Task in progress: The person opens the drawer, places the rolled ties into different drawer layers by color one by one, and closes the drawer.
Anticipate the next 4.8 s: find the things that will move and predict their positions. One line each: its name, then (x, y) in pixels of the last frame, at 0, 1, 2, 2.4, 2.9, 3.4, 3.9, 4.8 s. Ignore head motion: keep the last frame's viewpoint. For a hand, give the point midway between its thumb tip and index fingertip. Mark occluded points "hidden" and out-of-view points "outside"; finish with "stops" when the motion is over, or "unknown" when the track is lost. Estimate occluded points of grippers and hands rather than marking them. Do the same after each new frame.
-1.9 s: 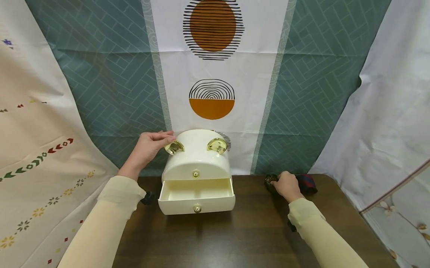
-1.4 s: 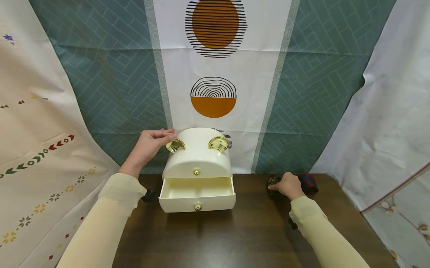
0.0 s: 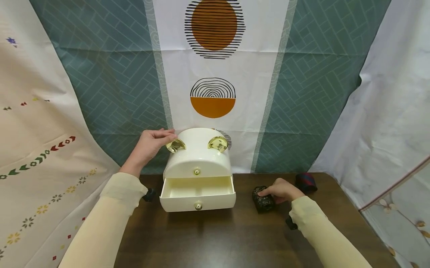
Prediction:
dark floral rolled tie: (263, 199) (235, 159) (215, 179) (215, 181) (215, 184) (208, 185) (205, 187) (204, 188)
right hand: (262, 195) (238, 157) (216, 177) (216, 178) (214, 182) (212, 187) (207, 190) (204, 192)

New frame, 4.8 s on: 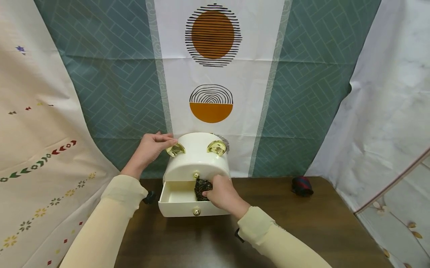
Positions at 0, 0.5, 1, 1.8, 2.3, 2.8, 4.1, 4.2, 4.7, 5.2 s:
right hand: (203, 194) (205, 193) (206, 191) (204, 192) (203, 192) (205, 189) (194, 206) (194, 209) (195, 212) (191, 212)

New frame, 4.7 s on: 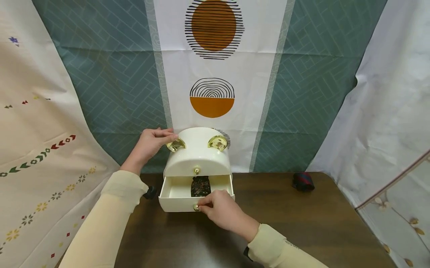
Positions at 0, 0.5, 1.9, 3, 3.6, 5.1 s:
cream rectangular drawer with gold knob: (196, 198) (196, 197) (197, 191) (198, 186) stops
right hand: (195, 208) (191, 208) (192, 200) (196, 189) (196, 187) (200, 194)

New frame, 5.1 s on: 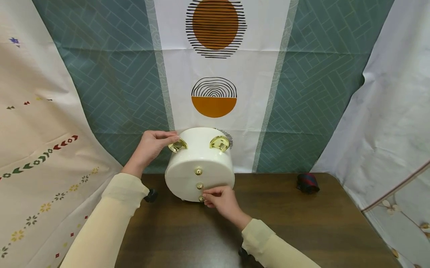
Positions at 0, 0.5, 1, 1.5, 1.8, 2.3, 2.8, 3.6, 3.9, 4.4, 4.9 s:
cream curved-base drawer with gold knob: (200, 197) (200, 197) (200, 197) (200, 197) (199, 197) (199, 198) (199, 198) (200, 199) (200, 200) (200, 204) (200, 207)
right hand: (201, 195) (197, 199) (197, 199) (197, 199) (197, 199) (197, 199) (197, 200) (196, 202) (196, 205) (196, 211) (196, 219)

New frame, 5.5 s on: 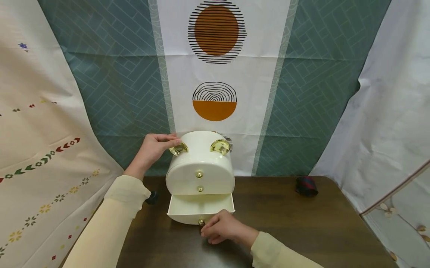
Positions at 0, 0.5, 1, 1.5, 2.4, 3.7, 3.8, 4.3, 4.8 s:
red and navy striped rolled tie: (307, 187) (307, 187) (307, 187) (303, 183) (301, 184) (289, 187) (287, 185) (262, 165) (229, 184)
right hand: (200, 233) (238, 176) (288, 150) (301, 175) (302, 185) (288, 188) (284, 185) (264, 163) (230, 181)

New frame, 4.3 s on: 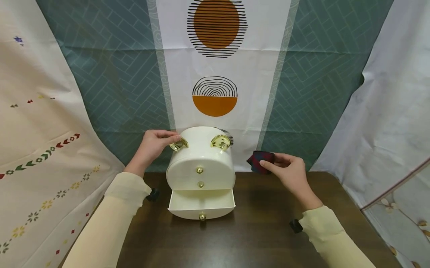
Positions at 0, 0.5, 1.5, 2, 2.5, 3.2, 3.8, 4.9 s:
red and navy striped rolled tie: (262, 162) (229, 181) (211, 196) (208, 198) (204, 200) stops
right hand: (265, 160) (230, 178) (214, 197) (211, 199) (206, 200) (202, 196) (208, 200) (195, 219)

